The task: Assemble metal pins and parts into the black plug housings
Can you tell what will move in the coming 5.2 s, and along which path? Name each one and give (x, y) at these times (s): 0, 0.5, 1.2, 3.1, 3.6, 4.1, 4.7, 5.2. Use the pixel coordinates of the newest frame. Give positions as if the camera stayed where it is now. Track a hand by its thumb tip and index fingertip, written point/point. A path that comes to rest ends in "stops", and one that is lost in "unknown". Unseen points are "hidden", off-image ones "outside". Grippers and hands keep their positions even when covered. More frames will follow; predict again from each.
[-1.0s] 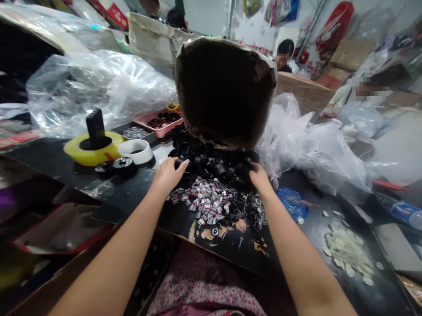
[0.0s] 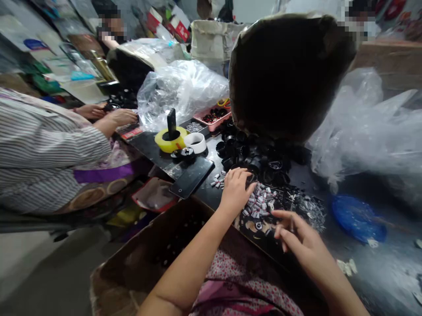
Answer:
round black plug housing: hidden (268, 217) (249, 205) hidden (284, 226) (290, 229) (298, 232) (298, 258)
slim metal hand tool: hidden (290, 230) (269, 207) (324, 241) hidden hidden (346, 244) (334, 259)
small grey fuse with red band: hidden hidden hidden (305, 229) (331, 227) (358, 225) (314, 229) hidden
left hand: (255, 182)/(254, 175) (271, 228)/(268, 205) (250, 204)/(250, 199) unknown
right hand: (283, 228)/(274, 216) (276, 222)/(277, 221) (266, 205)/(266, 207) (314, 228)/(315, 229) (375, 224)/(375, 225) (366, 225)/(365, 230) (320, 230)/(319, 233) (311, 254)/(309, 258)

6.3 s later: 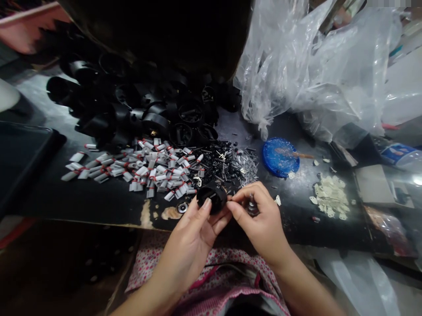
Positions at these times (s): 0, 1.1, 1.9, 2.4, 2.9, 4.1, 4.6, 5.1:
round black plug housing: (212, 197) (217, 216) (215, 211) (209, 212) (185, 206) (234, 207) (234, 205) (233, 203)
slim metal hand tool: (251, 207) (256, 220) (254, 221) (246, 221) (233, 193) (242, 217) (280, 202) (306, 192)
left hand: (212, 196)/(216, 190) (214, 208)/(218, 201) (215, 202)/(220, 197) (212, 209)/(215, 204) (183, 207)/(181, 192) (232, 217)/(231, 203) unknown
right hand: (231, 203)/(234, 204) (232, 215)/(230, 216) (236, 222)/(231, 207) (235, 227)/(225, 220) (232, 192)/(231, 194) (237, 210)/(236, 218) (329, 210)/(320, 202) (303, 190)/(299, 192)

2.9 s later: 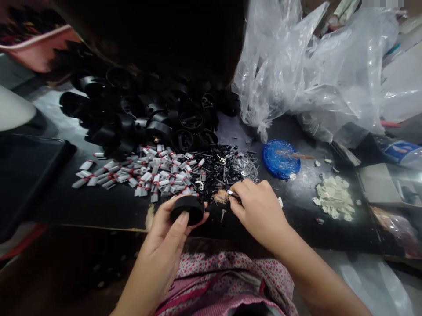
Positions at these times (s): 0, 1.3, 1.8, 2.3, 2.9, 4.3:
round black plug housing: (187, 210) (235, 209) (235, 207) (234, 205) (235, 200) hidden
slim metal hand tool: (234, 196) (244, 219) (282, 203) (308, 193) (261, 218) (247, 193)
small cream plastic plate: hidden hidden hidden (296, 191) (248, 212) hidden
left hand: (186, 210)/(183, 196) (234, 219)/(232, 205) unknown
right hand: (233, 194)/(232, 197) (238, 212)/(237, 220) (333, 210)/(323, 203) (305, 191)/(301, 193) (250, 217)/(249, 218) (242, 191)/(235, 190)

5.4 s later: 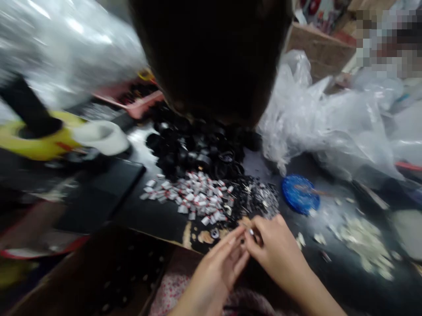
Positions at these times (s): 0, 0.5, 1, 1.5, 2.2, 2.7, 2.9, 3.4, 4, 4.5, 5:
round black plug housing: hidden hidden (170, 162) (172, 165) (208, 228) (209, 220) (212, 223) (224, 220) (222, 232) (229, 216) (226, 217)
slim metal hand tool: (255, 234) (255, 248) (256, 265) (255, 264) (244, 211) (241, 216) (235, 225) (243, 180) (252, 236) (254, 219) (259, 221)
left hand: (238, 237)/(247, 228) (156, 160)/(165, 149) (179, 140)/(177, 133) (182, 175)/(175, 156) (207, 227)/(208, 219) (208, 220)/(209, 212) (210, 221)/(210, 214) (224, 217)/(225, 211) (218, 232)/(221, 223) (230, 216)/(230, 210) (227, 216)/(228, 210)

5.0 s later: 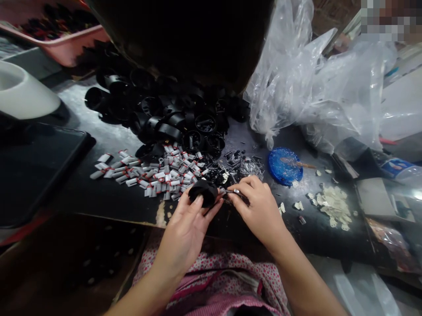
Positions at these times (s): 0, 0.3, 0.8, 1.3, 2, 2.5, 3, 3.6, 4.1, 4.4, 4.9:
round black plug housing: (203, 194) (206, 200) (226, 205) (229, 205) (245, 202) (242, 210) (227, 218) (222, 201) (222, 206) (228, 216) (228, 220)
slim metal hand tool: (241, 196) (249, 203) (284, 201) hidden hidden (282, 213) (271, 208) (257, 213) (260, 217) (263, 220) (263, 229)
small grey fuse with red band: hidden (225, 197) (266, 193) (267, 194) (269, 194) (257, 206) hidden hidden hidden hidden hidden
left hand: (203, 192)/(205, 186) (205, 197)/(206, 189) (226, 205)/(224, 194) (229, 203)/(226, 194) (245, 200)/(248, 198) (240, 210)/(242, 200) (228, 216)/(230, 210) (222, 199)/(225, 196) (220, 205)/(221, 198) (226, 209)/(228, 204) (226, 211)/(230, 208)
right hand: (233, 194)/(228, 191) (235, 200)/(229, 196) (272, 191)/(272, 192) (298, 171)/(297, 171) (276, 193)/(276, 196) (262, 208)/(261, 205) (252, 203)/(247, 208) (244, 207)/(236, 203) (247, 209)/(246, 208) (245, 214)/(244, 213) (244, 222)/(243, 223)

